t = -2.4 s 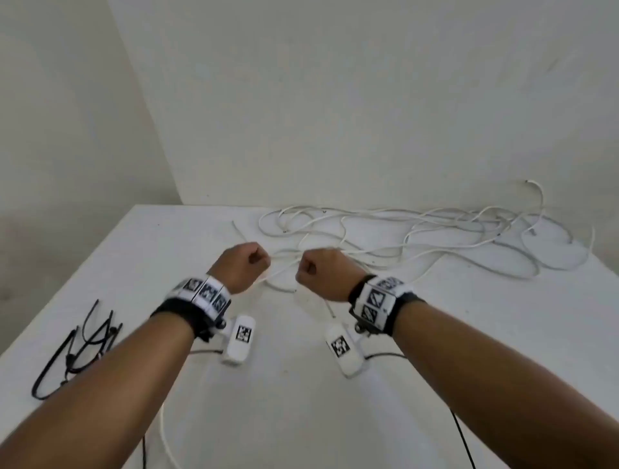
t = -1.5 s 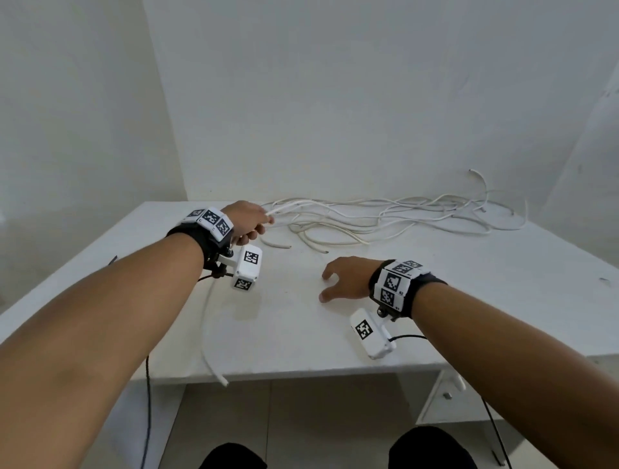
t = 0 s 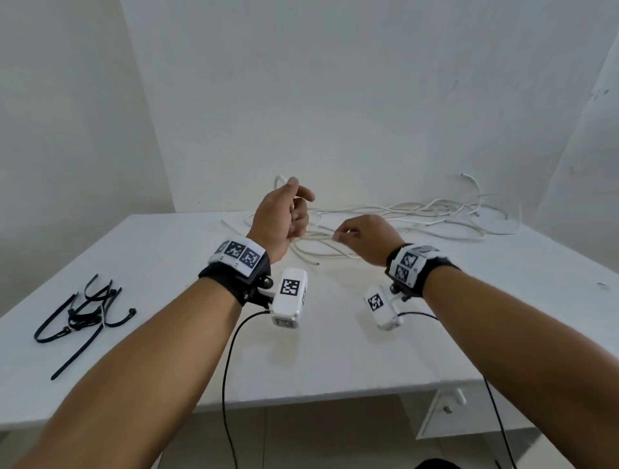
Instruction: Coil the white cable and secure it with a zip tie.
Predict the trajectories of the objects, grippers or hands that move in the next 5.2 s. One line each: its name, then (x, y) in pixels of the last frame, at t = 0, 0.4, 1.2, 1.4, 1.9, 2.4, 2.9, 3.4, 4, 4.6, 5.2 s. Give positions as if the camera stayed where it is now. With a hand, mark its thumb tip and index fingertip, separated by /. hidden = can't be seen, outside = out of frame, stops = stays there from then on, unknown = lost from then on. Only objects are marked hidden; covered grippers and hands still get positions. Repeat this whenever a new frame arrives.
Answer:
white cable: (321, 229) (296, 257) (315, 247) (320, 234) (321, 224) (315, 221) (297, 249) (308, 274) (331, 230) (326, 200) (307, 219)
left hand: (294, 181)/(309, 199) (306, 209)/(300, 230) (311, 250)/(303, 268) (318, 235)/(302, 258) (314, 212)/(297, 245) (289, 175)/(289, 208) (271, 193)/(280, 208) (311, 244)/(303, 264) (322, 229)/(301, 252) (299, 171)/(298, 205) (317, 219)/(310, 242)
right hand: (335, 235)/(336, 240) (315, 250)/(319, 255) (333, 225)/(338, 231) (338, 209)/(340, 215) (328, 210)/(325, 231) (327, 233)/(334, 245) (310, 270)/(302, 263) (320, 273)/(312, 272) (338, 225)/(342, 229) (335, 242)/(333, 252) (309, 276)/(313, 284)

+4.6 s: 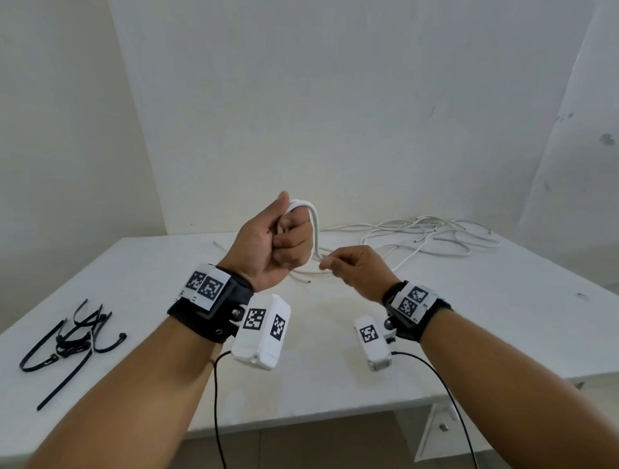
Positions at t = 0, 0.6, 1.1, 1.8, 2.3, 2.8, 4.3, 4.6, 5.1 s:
white cable: (313, 220) (296, 238) (307, 274) (301, 245) (285, 222) (283, 221) (295, 208) (289, 219) (272, 226)
left hand: (287, 194)/(286, 226) (305, 239)/(300, 261) (304, 265)/(295, 288) (293, 226)/(284, 262) (266, 206)/(284, 237) (298, 217)/(292, 246) (287, 190)/(293, 226) (294, 203)/(296, 231) (295, 232)/(282, 254)
right hand: (324, 260)/(323, 270) (299, 295)/(303, 303) (318, 269)/(313, 270) (324, 239)/(326, 247) (305, 257)/(308, 271) (296, 286)/(296, 290) (317, 243)/(318, 248) (293, 263)/(294, 271) (291, 291)/(295, 295)

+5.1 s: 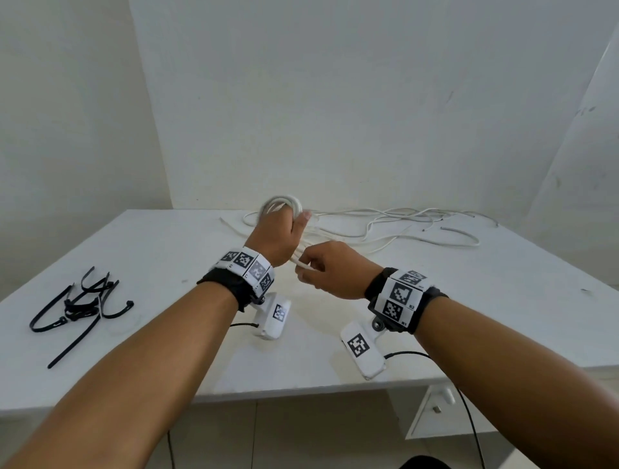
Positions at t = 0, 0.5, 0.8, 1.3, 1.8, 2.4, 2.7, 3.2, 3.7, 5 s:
white cable: (283, 203) (314, 235) (315, 219) (315, 213) (301, 206) (268, 194) (296, 220) (311, 244) (291, 238) (266, 219)
left hand: (306, 210)/(292, 232) (322, 239)/(298, 257) (315, 224)/(294, 244) (307, 190)/(289, 219) (292, 171)/(307, 201) (292, 188)/(286, 213) (313, 229)/(297, 243) (326, 260)/(299, 258) (306, 246)/(283, 255) (244, 189)/(235, 216)
right hand: (299, 269)/(304, 273) (323, 234)/(329, 230) (341, 213)/(346, 215) (336, 209)/(339, 220) (320, 235)/(317, 252) (320, 262)/(311, 269) (317, 261)/(310, 267) (330, 255)/(338, 257) (347, 254)/(353, 259) (359, 230)/(359, 242)

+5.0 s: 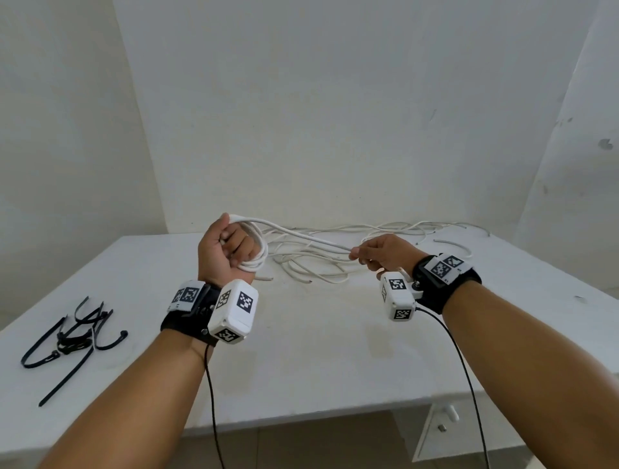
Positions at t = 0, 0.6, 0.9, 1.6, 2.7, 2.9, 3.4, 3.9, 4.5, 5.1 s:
white cable: (257, 243) (284, 241) (264, 215) (292, 238) (300, 249) (305, 262) (297, 263) (308, 257) (306, 252) (305, 269)
left hand: (234, 216)/(226, 242) (272, 208)/(285, 230) (262, 193)/(277, 194) (311, 236)/(295, 250) (312, 259)/(310, 268) (327, 264)/(299, 286) (311, 275)/(293, 285) (302, 230)/(291, 256) (319, 235)/(325, 258) (312, 246)/(311, 237)
right hand: (350, 249)/(351, 260) (342, 258)/(351, 272) (304, 292)/(315, 306) (324, 261)/(333, 276) (310, 281)/(316, 296) (314, 287)/(324, 294) (341, 245)/(339, 248) (327, 255)/(317, 267) (317, 257)/(307, 246) (317, 253)/(310, 247)

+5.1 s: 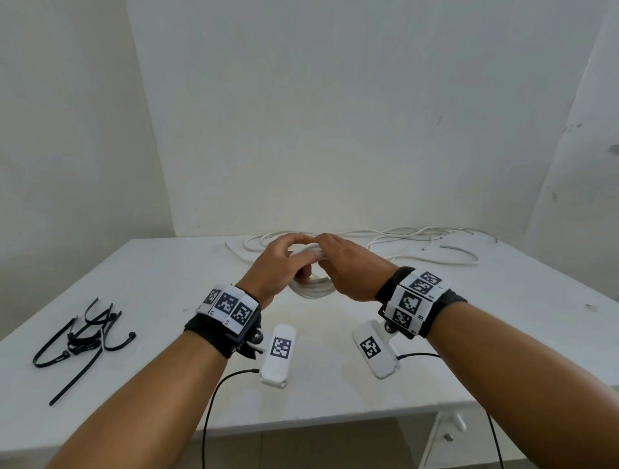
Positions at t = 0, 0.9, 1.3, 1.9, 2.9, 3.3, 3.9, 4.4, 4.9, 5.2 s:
white cable: (311, 274) (259, 279) (166, 284) (55, 309) (264, 263) (324, 279) (319, 289) (318, 289) (303, 280) (306, 282)
white zip tie: hidden hidden hidden (121, 360) (301, 258) (335, 257) (330, 261) (324, 261) (302, 253) (307, 258)
left hand: (318, 251)/(318, 242) (246, 255)/(261, 255) (158, 243)/(155, 262) (39, 271)/(39, 285) (259, 233)/(252, 247) (327, 250)/(319, 261) (323, 261)/(326, 266) (322, 259)/(324, 267) (298, 252)/(299, 255) (303, 254)/(307, 258)
right hand: (324, 258)/(316, 251) (260, 259)/(266, 253) (174, 265)/(177, 258) (92, 360)/(123, 348) (306, 262)/(309, 265) (334, 256)/(341, 252) (325, 269)/(323, 272) (324, 265)/(320, 270) (305, 284)/(301, 265) (303, 269)/(305, 266)

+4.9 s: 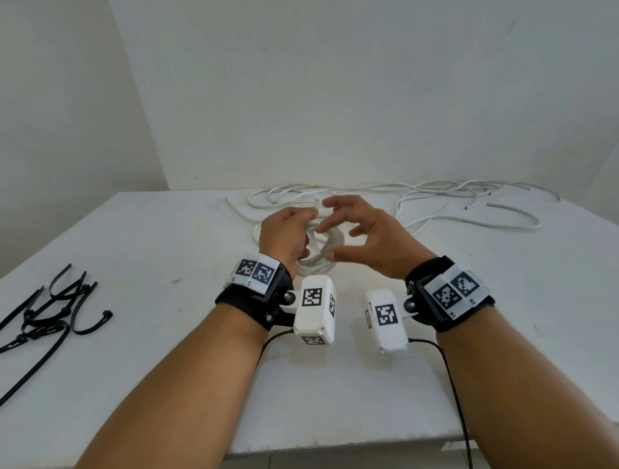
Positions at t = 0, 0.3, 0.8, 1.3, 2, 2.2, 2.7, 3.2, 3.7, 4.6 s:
white cable: (320, 248) (324, 251) (331, 246) (330, 244) (321, 245) (321, 244) (319, 244) (321, 250) (327, 248) (340, 254)
white zip tie: (320, 213) (326, 220) (343, 206) (340, 208) (329, 211) (330, 211) (331, 210) (335, 215) (340, 217) (357, 225)
left hand: (314, 211)/(316, 215) (321, 214)/(326, 219) (334, 205)/(338, 218) (328, 207)/(334, 214) (318, 209)/(318, 221) (320, 209)/(320, 220) (320, 210)/(321, 219) (331, 214)/(332, 222) (341, 212)/(341, 218) (350, 222)/(357, 230)
right hand: (325, 255)/(319, 230) (322, 234)/(325, 230) (342, 212)/(340, 208) (349, 197)/(344, 207) (343, 211)/(336, 213) (345, 212)/(337, 215) (344, 211)/(337, 213) (347, 215)/(339, 220) (343, 210)/(346, 212) (363, 200)/(362, 215)

